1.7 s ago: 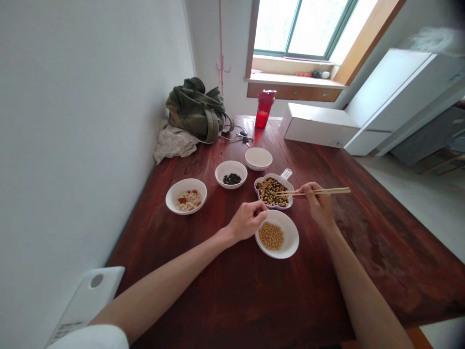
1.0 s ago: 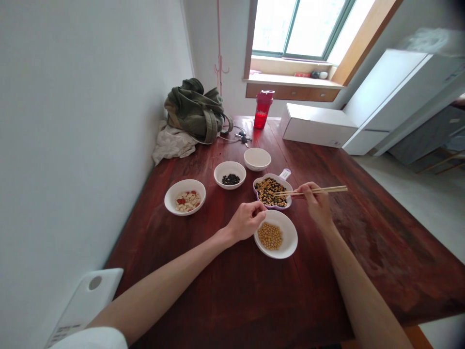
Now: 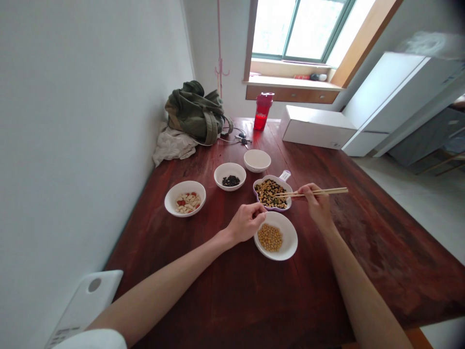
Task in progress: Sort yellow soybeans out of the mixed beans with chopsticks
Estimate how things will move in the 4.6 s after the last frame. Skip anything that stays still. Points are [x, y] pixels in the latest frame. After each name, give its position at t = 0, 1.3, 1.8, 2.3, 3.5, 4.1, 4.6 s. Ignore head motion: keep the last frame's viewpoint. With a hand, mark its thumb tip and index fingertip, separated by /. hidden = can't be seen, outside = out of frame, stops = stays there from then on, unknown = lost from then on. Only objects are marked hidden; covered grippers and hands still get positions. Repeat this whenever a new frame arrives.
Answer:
right hand: [304, 187]/[299, 193] [303, 188]/[299, 194] [305, 188]/[300, 194] [304, 187]/[300, 195] [314, 185]/[309, 192] [303, 187]/[300, 194] [303, 187]/[299, 194]

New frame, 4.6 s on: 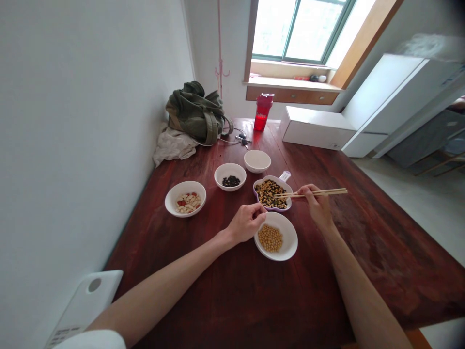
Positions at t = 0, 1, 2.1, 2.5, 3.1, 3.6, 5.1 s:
right hand: [303, 188]/[299, 194] [302, 188]/[298, 194] [316, 186]/[312, 192] [315, 185]/[310, 191] [306, 187]/[300, 193] [304, 187]/[299, 194] [318, 183]/[305, 195]

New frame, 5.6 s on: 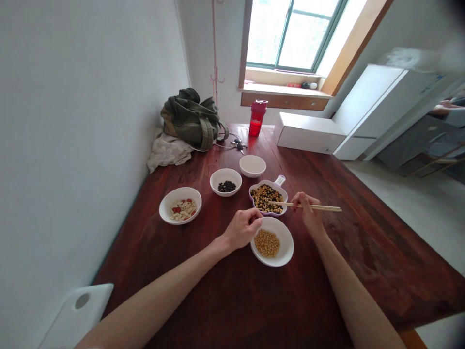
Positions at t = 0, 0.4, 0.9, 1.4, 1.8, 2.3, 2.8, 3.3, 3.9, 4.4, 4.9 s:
pair of wooden chopsticks: [305, 206] [307, 202] [304, 201] [303, 201] [303, 202] [306, 201] [303, 201] [303, 201] [304, 201] outside outside
right hand: [301, 193]/[295, 208] [307, 190]/[298, 202] [303, 191]/[294, 202] [302, 191]/[294, 203] [304, 190]/[295, 203] [309, 190]/[299, 202] [304, 190]/[295, 202] [303, 190]/[294, 202] [307, 189]/[298, 201] outside outside

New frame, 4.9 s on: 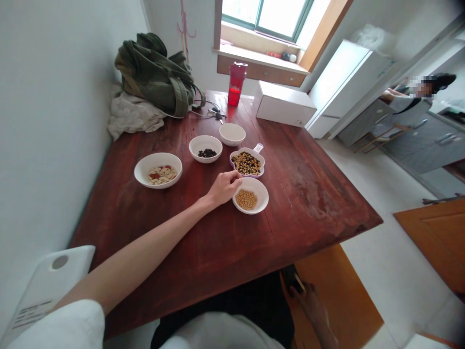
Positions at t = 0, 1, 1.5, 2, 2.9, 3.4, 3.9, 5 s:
pair of wooden chopsticks: [300, 283] [313, 278] [320, 276] [316, 277] [310, 273] [306, 271] [302, 276] [302, 276]

